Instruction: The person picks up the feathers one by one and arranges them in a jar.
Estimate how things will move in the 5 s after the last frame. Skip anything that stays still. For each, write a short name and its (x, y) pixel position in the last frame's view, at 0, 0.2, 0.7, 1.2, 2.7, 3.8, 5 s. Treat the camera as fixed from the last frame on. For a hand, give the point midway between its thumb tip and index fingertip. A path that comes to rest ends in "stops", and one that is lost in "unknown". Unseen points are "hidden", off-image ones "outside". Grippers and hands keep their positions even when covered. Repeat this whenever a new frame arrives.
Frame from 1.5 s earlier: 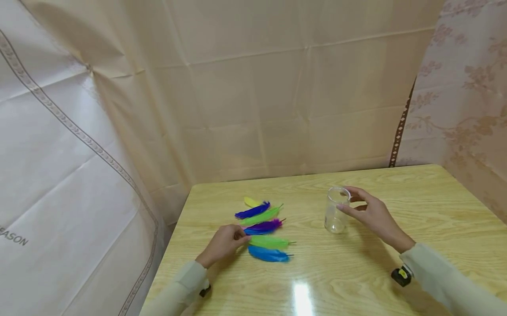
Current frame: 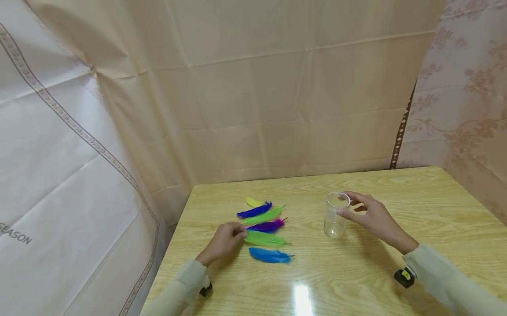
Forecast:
lime green feather: (265, 239) (265, 237) (266, 236) (269, 238) (275, 207) (281, 192) (297, 187)
left hand: (248, 234) (249, 231) (250, 229) (251, 229) (255, 201) (260, 186) (275, 180)

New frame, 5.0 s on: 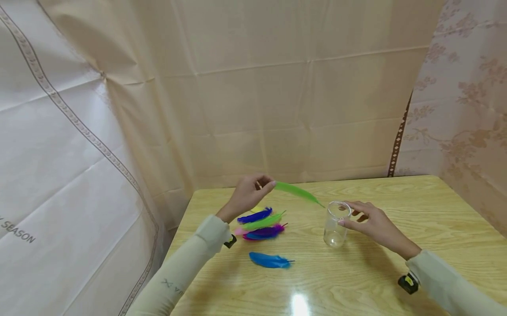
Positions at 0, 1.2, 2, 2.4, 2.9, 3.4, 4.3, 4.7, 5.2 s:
lime green feather: (298, 191) (316, 195) (322, 197) (327, 198) (334, 203) (339, 210) (337, 226) (334, 225) (334, 222)
left hand: (276, 185) (295, 186) (302, 187) (308, 188) (320, 191) (331, 198) (339, 210) (337, 208) (325, 206)

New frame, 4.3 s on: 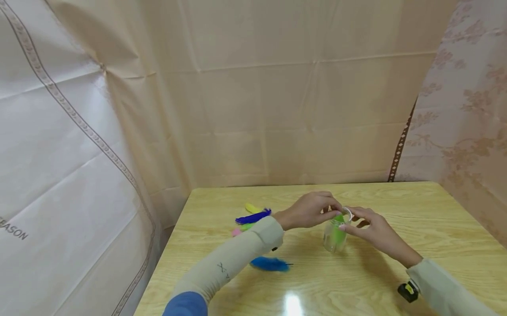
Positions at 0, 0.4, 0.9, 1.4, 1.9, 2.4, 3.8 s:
left hand: (341, 214) (339, 212) (326, 210) (303, 214) (284, 217) (267, 223) (255, 255)

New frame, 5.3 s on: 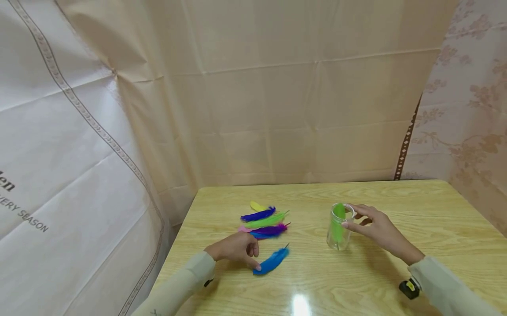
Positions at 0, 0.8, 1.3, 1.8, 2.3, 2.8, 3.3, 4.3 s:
light blue feather: (273, 262) (275, 264) (276, 266) (276, 264) (276, 262) (278, 263) (278, 254) (278, 229)
left hand: (259, 262) (258, 267) (260, 269) (258, 264) (258, 255) (261, 261) (264, 241) (264, 220)

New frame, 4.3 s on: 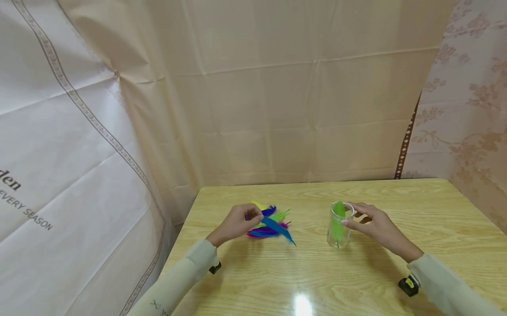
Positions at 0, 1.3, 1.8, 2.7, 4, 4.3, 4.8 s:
light blue feather: (278, 227) (294, 207) (302, 200) (320, 194) (337, 203) (341, 209) (346, 218)
left hand: (264, 218) (278, 198) (285, 193) (302, 186) (322, 194) (330, 199) (342, 209)

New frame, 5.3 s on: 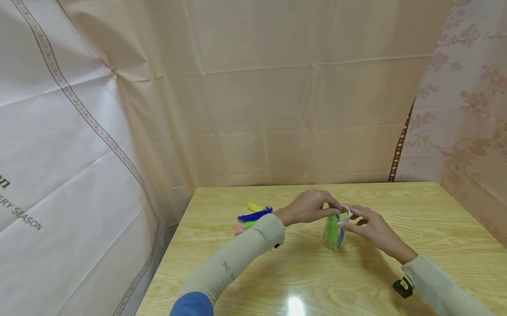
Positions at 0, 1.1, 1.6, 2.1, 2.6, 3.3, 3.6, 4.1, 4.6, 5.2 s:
left hand: (340, 212) (309, 205) (291, 207) (274, 205) (257, 206) (242, 211) (241, 214) (242, 220) (243, 222) (240, 212)

